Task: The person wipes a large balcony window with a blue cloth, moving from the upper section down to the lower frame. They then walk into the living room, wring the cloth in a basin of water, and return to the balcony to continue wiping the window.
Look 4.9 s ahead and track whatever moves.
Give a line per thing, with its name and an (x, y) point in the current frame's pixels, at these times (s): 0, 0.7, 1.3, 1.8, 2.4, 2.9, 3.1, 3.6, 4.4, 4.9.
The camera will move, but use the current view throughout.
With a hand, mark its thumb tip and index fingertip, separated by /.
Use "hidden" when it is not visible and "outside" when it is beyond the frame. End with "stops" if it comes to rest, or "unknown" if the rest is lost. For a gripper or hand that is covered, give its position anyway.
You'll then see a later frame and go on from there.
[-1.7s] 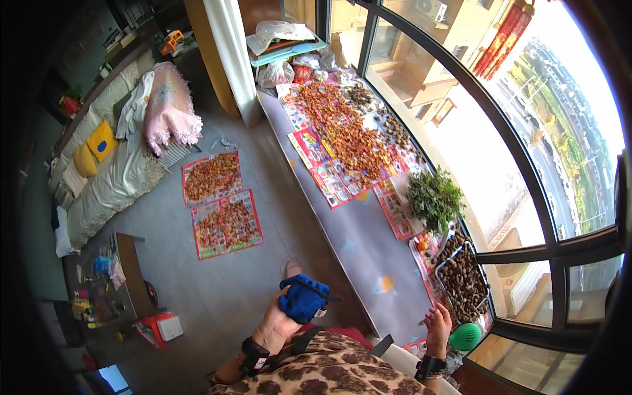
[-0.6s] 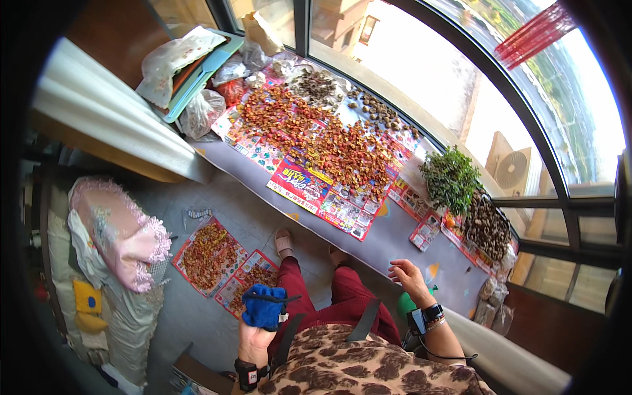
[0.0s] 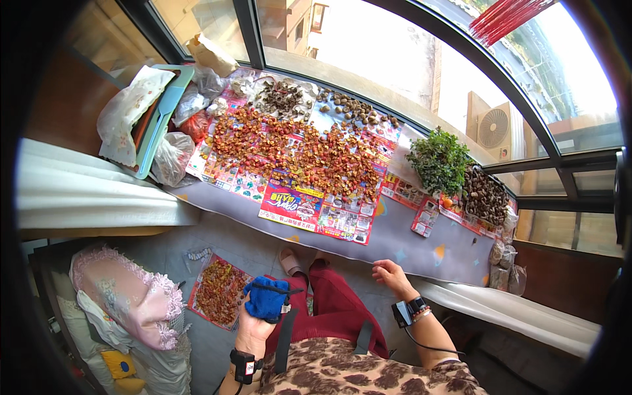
blue cloth: (267, 298) (298, 243) (299, 233) (298, 228) (294, 225) (283, 218) (280, 216) (279, 219) (301, 229) (305, 232)
batch of red and orange fruit slices: (294, 151) (300, 157) (296, 158) (288, 157) (276, 153) (272, 150) (271, 150) (268, 154) (291, 161) (296, 163)
left hand: (252, 286)/(261, 279) (293, 236)/(299, 237) (297, 226)/(301, 228) (297, 221)/(302, 224) (292, 218)/(298, 220) (280, 211)/(287, 212) (277, 209)/(284, 210) (277, 211)/(283, 213) (300, 223)/(304, 224) (305, 226)/(308, 227)
right hand: (377, 267)/(374, 264) (361, 178)/(376, 172) (329, 155)/(334, 142) (325, 162)/(324, 147) (284, 155)/(281, 141) (250, 147)/(247, 134) (239, 147)/(235, 135) (239, 168)/(233, 153) (331, 172)/(334, 159) (320, 187)/(319, 173)

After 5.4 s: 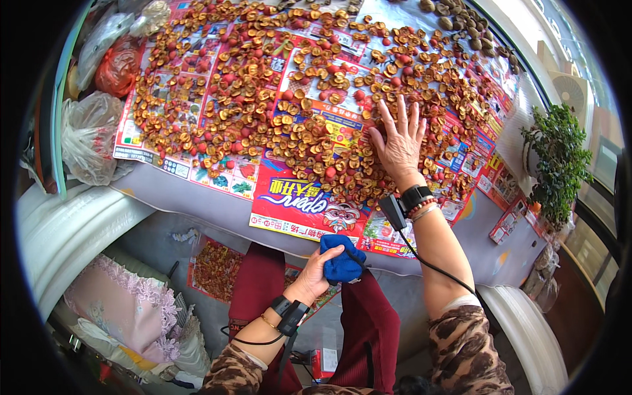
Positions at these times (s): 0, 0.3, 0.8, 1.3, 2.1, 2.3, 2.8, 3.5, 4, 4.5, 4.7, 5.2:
blue cloth: (342, 258) (336, 259) (335, 263) (314, 342) outside outside (515, 389) (537, 364) (502, 354) (483, 340) (474, 343) (484, 336)
batch of red and orange fruit slices: (301, 99) (293, 101) (306, 101) (338, 97) stops
pile of brown taro roots: hidden hidden hidden (563, 202) (563, 202) (563, 202) (563, 202) (563, 202) (563, 202) (559, 199) (556, 191) (559, 197)
left hand: (343, 247)/(346, 240) (337, 249)/(342, 242) (335, 254)/(340, 246) (316, 336)/(322, 318) outside outside (527, 380)/(526, 379) (542, 357)/(546, 356) (501, 351)/(505, 351) (480, 335)/(481, 339) (470, 339)/(473, 339) (483, 330)/(483, 329)
right hand: (366, 130)/(372, 103) (282, 138)/(279, 106) (328, 191)/(318, 166) (388, 316)/(391, 300) outside outside (491, 378)/(499, 371) (534, 327)/(537, 319) (546, 245)/(551, 235) (549, 199)/(555, 188) (554, 198)/(560, 191) (550, 206)/(557, 198)

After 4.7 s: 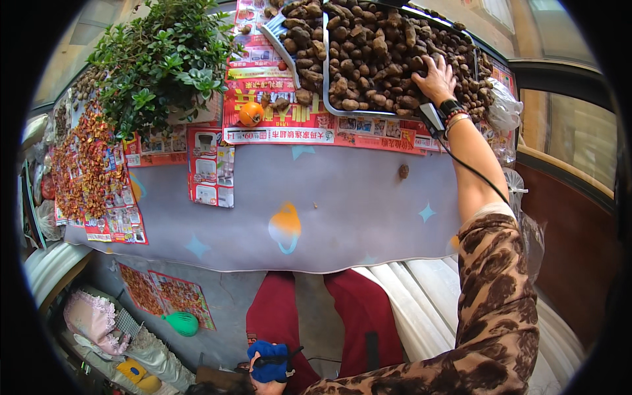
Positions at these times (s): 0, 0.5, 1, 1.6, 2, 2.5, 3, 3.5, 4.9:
blue cloth: (269, 361) (272, 355) (279, 353) (285, 349) (281, 346) (281, 346) (270, 349) (271, 349) (266, 357)
pile of brown taro roots: (393, 59) (398, 62) (393, 67) (395, 69) (396, 63) (392, 63) (397, 61) (391, 55) (408, 59)
left hand: (252, 353)/(257, 353) (259, 344)/(266, 343) (263, 343)/(268, 348) (276, 337)/(276, 347) (267, 336)/(271, 339) (267, 335)/(268, 344) (256, 340)/(262, 338) (259, 338)/(261, 346) (249, 346)/(256, 346)
right hand: (410, 74)/(421, 55) (410, 91)/(411, 69) (429, 68)/(446, 68) (439, 94)/(459, 94) (419, 50)/(426, 36) (407, 61)/(414, 45) (336, 20)/(345, 3) (404, 75)/(402, 55) (415, 112)/(417, 85)

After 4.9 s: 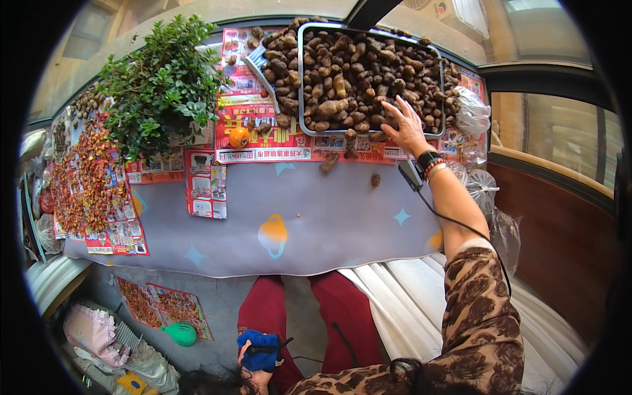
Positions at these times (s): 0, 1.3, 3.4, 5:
blue cloth: (260, 351) (188, 365) outside hidden
pile of brown taro roots: (370, 82) (400, 94) (400, 94) hidden
left hand: (245, 342)/(251, 340) (179, 366)/(184, 352) outside outside

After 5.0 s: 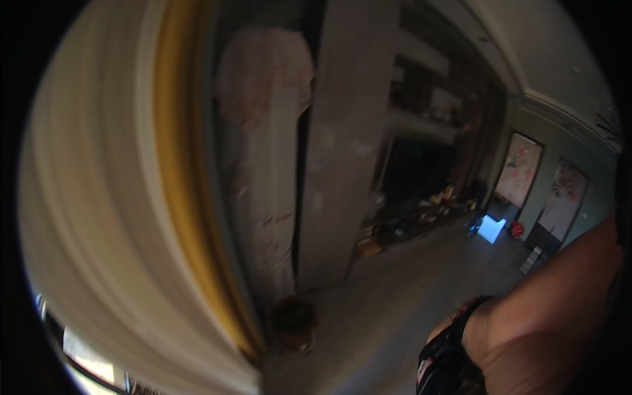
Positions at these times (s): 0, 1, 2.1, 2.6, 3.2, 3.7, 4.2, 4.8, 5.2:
blue cloth: hidden (349, 274) (389, 232) (376, 206) (374, 123) (377, 105) (374, 177) (459, 238) (482, 247)
left hand: (251, 391)/(254, 394) (340, 269)/(346, 271) (374, 236)/(386, 235) (377, 211)/(376, 213) (368, 172)/(365, 169) (359, 177)/(357, 174) (364, 181)/(365, 180) (426, 200)/(428, 201) (441, 201)/(442, 203)

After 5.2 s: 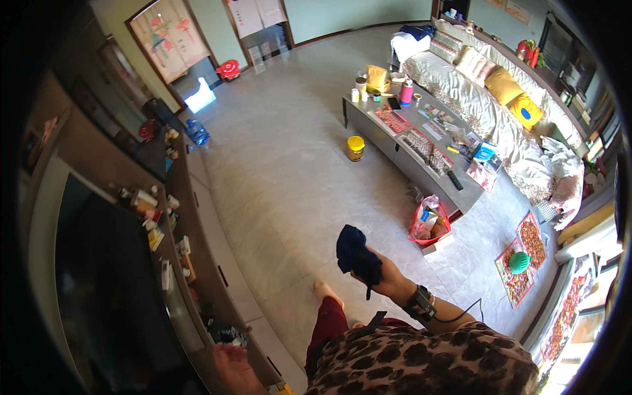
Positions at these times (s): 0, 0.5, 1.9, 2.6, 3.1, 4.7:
blue cloth: (357, 256) (378, 148) (349, 34) (357, 16) (382, 11) (422, 7)
left hand: (218, 355)/(216, 344) (240, 150)/(245, 146) (278, 27)/(281, 27) (304, 14)/(306, 14) (344, 0)/(346, 0) outside
right hand: (369, 248)/(355, 247) (388, 148)/(379, 143) (353, 33)/(349, 32) (360, 15)/(357, 16) (383, 10)/(384, 11) (424, 6)/(423, 7)

